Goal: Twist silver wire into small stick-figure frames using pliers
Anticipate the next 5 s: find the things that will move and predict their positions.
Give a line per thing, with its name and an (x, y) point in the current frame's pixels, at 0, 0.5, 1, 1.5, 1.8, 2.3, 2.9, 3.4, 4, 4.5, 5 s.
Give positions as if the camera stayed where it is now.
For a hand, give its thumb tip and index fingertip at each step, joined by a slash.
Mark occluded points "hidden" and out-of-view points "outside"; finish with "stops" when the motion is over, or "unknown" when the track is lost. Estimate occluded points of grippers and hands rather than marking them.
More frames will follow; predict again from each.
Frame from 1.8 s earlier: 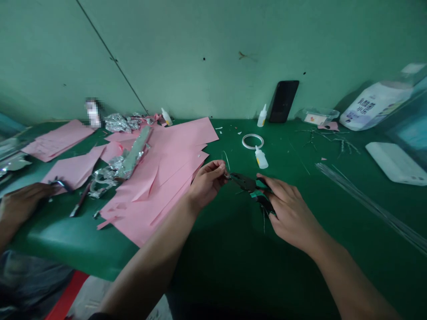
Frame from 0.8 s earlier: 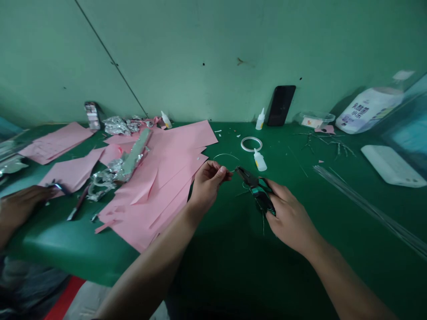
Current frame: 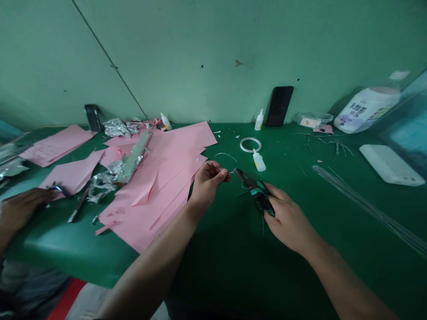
green and black pliers: (256, 191) (253, 194) (252, 193) (253, 193) (252, 193) (258, 190) (256, 196) (256, 196) (255, 197) stops
silver wire loop: (225, 164) (226, 169) (233, 168) (231, 166) (232, 167) (237, 162) (231, 172) (231, 168) (230, 164) stops
left hand: (228, 172)/(218, 169) (229, 178)/(226, 173) (226, 174)/(223, 164) (227, 172)/(228, 166) (226, 171)/(227, 165) (232, 174)/(233, 169) (229, 174)/(231, 172) (228, 172)/(230, 169) (224, 173)/(229, 166) (217, 172)/(228, 164) (218, 172)/(229, 164)
right hand: (267, 208)/(254, 195) (266, 211)/(252, 199) (265, 210)/(253, 204) (266, 210)/(248, 191) (260, 209)/(248, 197) (256, 208)/(249, 202) (258, 225)/(245, 203) (257, 224)/(244, 201) (256, 223)/(244, 206) (262, 229)/(246, 210) (263, 230)/(246, 211)

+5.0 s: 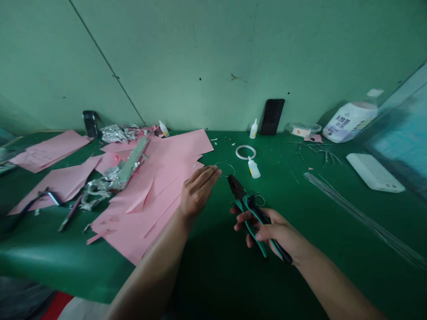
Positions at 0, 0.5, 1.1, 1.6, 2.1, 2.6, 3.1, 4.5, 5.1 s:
green and black pliers: (250, 207) (250, 208) (248, 206) (243, 210) (276, 204) (278, 180) (285, 187) stops
silver wire loop: (226, 170) (225, 171) (225, 183) (221, 190) (213, 217) (251, 222) (273, 217) (276, 223) (278, 230)
left hand: (215, 180)/(225, 171) (219, 178)/(223, 172) (225, 182)/(225, 187) (220, 187)/(220, 197) (211, 203)/(212, 212) (242, 209)/(244, 221) (271, 208)/(271, 220) (272, 210)/(271, 217) (275, 216)/(272, 224)
right hand: (257, 237)/(241, 218) (259, 237)/(244, 221) (255, 234)/(240, 217) (257, 242)/(237, 227) (285, 220)/(277, 219) (279, 188)/(281, 184) (281, 217)/(278, 226) (285, 218)/(280, 222) (281, 235)/(283, 237)

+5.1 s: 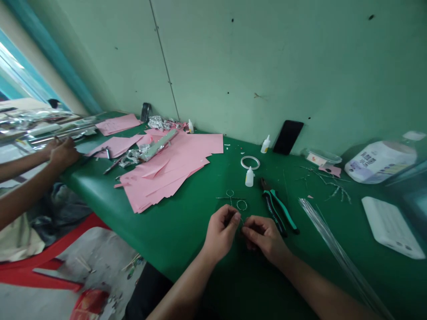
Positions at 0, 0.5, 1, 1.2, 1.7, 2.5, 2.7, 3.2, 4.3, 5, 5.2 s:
silver wire loop: (240, 227) (239, 223) (240, 223) (240, 223) (243, 220) (247, 211) (245, 210) (244, 210) (242, 209) (246, 211) (250, 217)
left hand: (240, 214)/(238, 221) (234, 209)/(234, 217) (235, 210)/(235, 218) (236, 210)/(236, 217) (239, 215)/(243, 213) (244, 220)/(249, 216) (244, 221)/(249, 218) (241, 220)/(248, 223) (247, 224)/(251, 222) (242, 227)/(243, 231) (243, 233)/(241, 235)
right hand: (240, 231)/(244, 236) (242, 220)/(241, 222) (243, 221)/(241, 224) (245, 220)/(242, 224) (250, 213)/(248, 216) (252, 211)/(250, 220) (252, 210)/(250, 219) (247, 215)/(249, 225) (248, 220)/(249, 228) (249, 222)/(249, 233) (248, 228)/(245, 240)

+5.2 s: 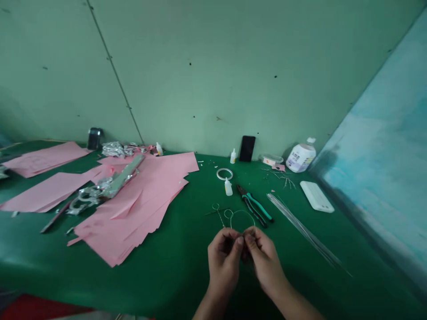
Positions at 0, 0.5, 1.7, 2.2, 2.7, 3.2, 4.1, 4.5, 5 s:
silver wire loop: (242, 222) (201, 245) (200, 251) (216, 235) (230, 230) (228, 232) (235, 240) (237, 231) (238, 229)
left hand: (241, 238)/(239, 241) (202, 260)/(201, 257) (203, 261)/(203, 255) (223, 253)/(234, 239) (236, 250)/(243, 230) (228, 239)/(229, 255) (237, 247)/(241, 243) (238, 239)/(242, 239) (239, 239)/(243, 238)
right hand: (244, 232)/(243, 244) (296, 253)/(290, 251) (293, 261)/(292, 259) (222, 246)/(225, 257) (235, 237)/(237, 247) (234, 245)/(236, 250) (238, 233)/(237, 236) (240, 228)/(240, 229) (240, 229)/(242, 230)

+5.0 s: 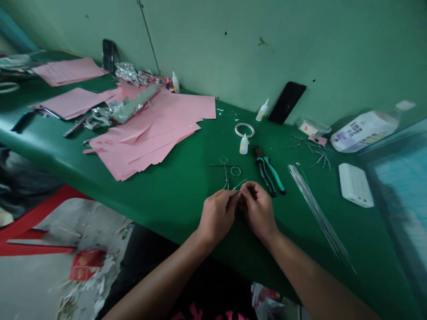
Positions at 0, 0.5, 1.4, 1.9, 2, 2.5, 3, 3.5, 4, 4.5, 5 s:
silver wire loop: (240, 186) (242, 191) (231, 185) (231, 184) (231, 184) (227, 185) (229, 185) (227, 196) (235, 201) (234, 198) (235, 195)
left hand: (237, 195)/(242, 196) (237, 197)/(243, 195) (238, 191)/(236, 203) (240, 192)/(236, 203) (239, 191)/(236, 202) (236, 188)/(235, 200) (237, 188)/(236, 201) (224, 186)/(230, 191) (232, 196)/(231, 212) (230, 190)/(229, 196) (227, 189)/(231, 192)
right hand: (242, 186)/(243, 188) (242, 186)/(242, 188) (240, 187)/(239, 188) (240, 187)/(240, 189) (241, 186)/(241, 189) (243, 186)/(243, 190) (239, 189)/(239, 189) (235, 191)/(234, 195) (239, 191)/(236, 192) (245, 189)/(242, 185) (244, 187)/(240, 184)

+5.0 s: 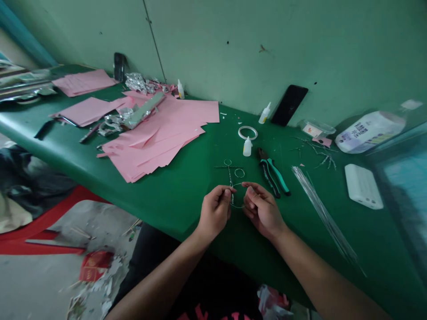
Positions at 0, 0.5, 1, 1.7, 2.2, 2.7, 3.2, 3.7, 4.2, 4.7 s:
silver wire loop: (240, 196) (238, 198) (240, 201) (239, 206) (239, 207) (239, 205) (239, 205) stops
left hand: (232, 189)/(235, 193) (232, 188)/(235, 189) (237, 194)/(238, 192) (237, 196)/(240, 196) (236, 195)/(238, 196) (236, 194)/(237, 195) (237, 198)/(238, 194) (238, 200)/(235, 195) stops
right hand: (248, 187)/(244, 185) (247, 188)/(243, 187) (248, 191)/(242, 189) (244, 195)/(238, 193) (243, 196)/(237, 192) (243, 195)/(239, 193) (244, 195)/(237, 195) (240, 197)/(235, 198) stops

